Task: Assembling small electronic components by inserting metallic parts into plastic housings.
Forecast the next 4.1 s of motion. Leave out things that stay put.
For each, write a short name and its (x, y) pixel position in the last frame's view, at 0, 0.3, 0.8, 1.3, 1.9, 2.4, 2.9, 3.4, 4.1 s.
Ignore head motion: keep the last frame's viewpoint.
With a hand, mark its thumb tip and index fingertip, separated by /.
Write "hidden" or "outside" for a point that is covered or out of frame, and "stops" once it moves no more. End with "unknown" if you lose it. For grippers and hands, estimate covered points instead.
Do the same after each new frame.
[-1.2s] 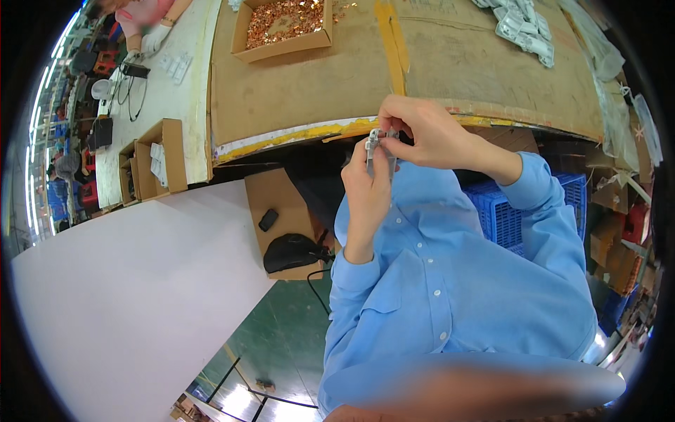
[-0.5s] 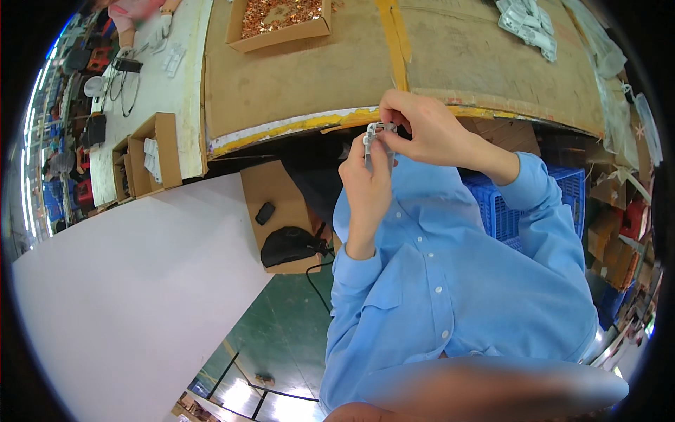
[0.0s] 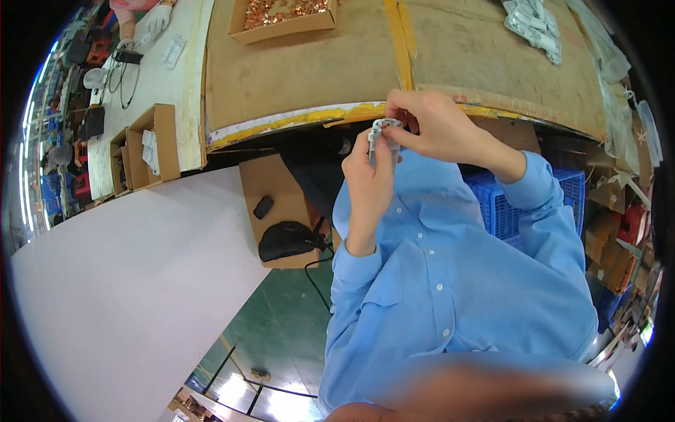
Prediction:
small grey-white plastic housing: (382, 132) (384, 132) (384, 133) (381, 126) (384, 130) (383, 133) (384, 133) (360, 135) (179, 85)
left hand: (386, 136)/(388, 129) (389, 135)/(391, 129) (386, 136)/(391, 132) (384, 131)/(387, 125) (388, 135)/(390, 126) (387, 139)/(390, 129) (389, 138)/(390, 130) (363, 140)/(365, 132) (180, 86)/(179, 88)

